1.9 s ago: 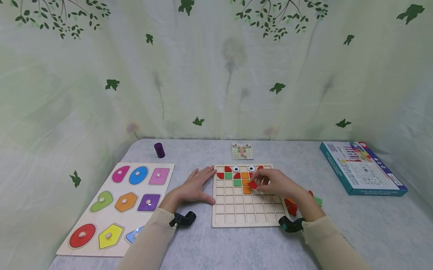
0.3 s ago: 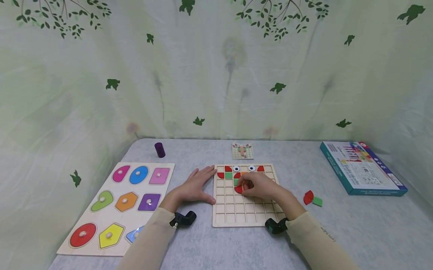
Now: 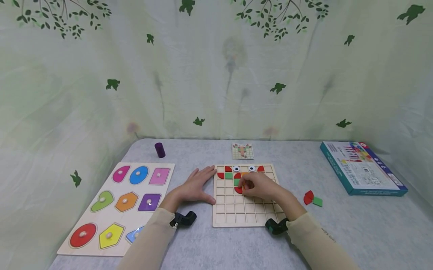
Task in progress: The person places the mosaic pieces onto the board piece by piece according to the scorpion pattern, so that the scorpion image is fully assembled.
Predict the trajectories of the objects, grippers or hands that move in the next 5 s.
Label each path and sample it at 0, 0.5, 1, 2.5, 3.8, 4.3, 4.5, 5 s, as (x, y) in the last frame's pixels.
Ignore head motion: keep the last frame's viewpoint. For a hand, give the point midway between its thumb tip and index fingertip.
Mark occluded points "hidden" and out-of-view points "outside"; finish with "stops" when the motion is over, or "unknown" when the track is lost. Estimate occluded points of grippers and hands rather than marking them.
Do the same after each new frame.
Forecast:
red quarter-circle tile: (309, 194) (309, 194) (309, 194) (309, 194) (304, 190) (304, 188) (304, 188) (298, 184)
right hand: (235, 191) (237, 191) (252, 185) (298, 192) (296, 190) (296, 190) (295, 190) (287, 183)

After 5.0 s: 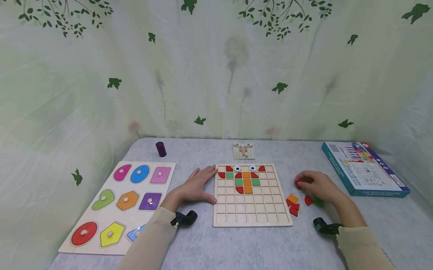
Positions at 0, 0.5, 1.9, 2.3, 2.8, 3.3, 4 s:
red quarter-circle tile: (299, 184) (288, 178) (258, 187) stops
right hand: (288, 183) (278, 179) (250, 187) (251, 187) (251, 188) (251, 189) (266, 184)

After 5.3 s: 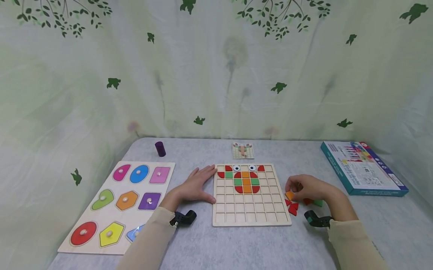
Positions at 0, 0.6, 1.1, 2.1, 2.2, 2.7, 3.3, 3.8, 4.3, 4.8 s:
orange square tile: (290, 195) (288, 187) (281, 186) (262, 188) (260, 190) (252, 195) (249, 197) stops
right hand: (282, 196) (279, 187) (273, 184) (255, 188) (253, 190) (245, 196) (242, 198) (243, 198) (255, 193) (276, 190)

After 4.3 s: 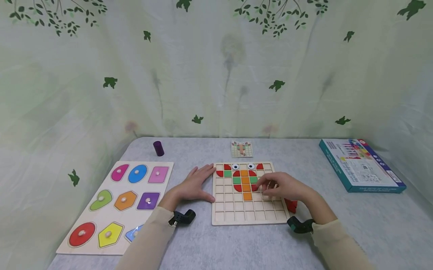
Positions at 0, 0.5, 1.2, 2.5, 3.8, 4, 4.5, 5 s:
red quarter-circle tile: (306, 197) (306, 197) (306, 197) (292, 175) (269, 172) stops
right hand: (254, 191) (275, 188) (297, 197) (282, 178) (263, 170) (262, 170) (261, 171) (268, 173)

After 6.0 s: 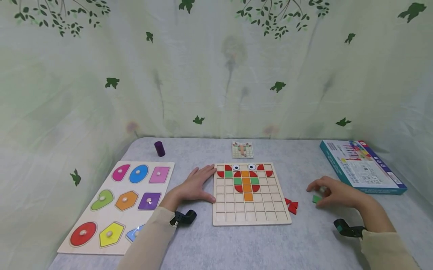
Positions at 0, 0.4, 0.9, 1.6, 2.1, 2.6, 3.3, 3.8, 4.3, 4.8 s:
green square tile: (317, 199) (316, 196) (311, 190) (287, 176) (272, 173) (263, 173) stops
right hand: (304, 198) (306, 196) (300, 191) (278, 178) (264, 174) (256, 173) (255, 172) (263, 180) (277, 194) (280, 202)

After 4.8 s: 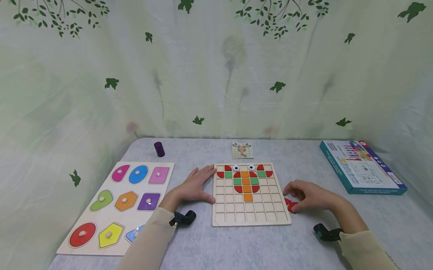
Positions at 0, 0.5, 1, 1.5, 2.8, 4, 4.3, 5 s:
red quarter-circle tile: (292, 208) (293, 195) (295, 192) (290, 186) (258, 199) (250, 205) stops
right hand: (280, 202) (283, 195) (284, 194) (280, 186) (250, 197) (242, 204) (243, 204) (260, 191)

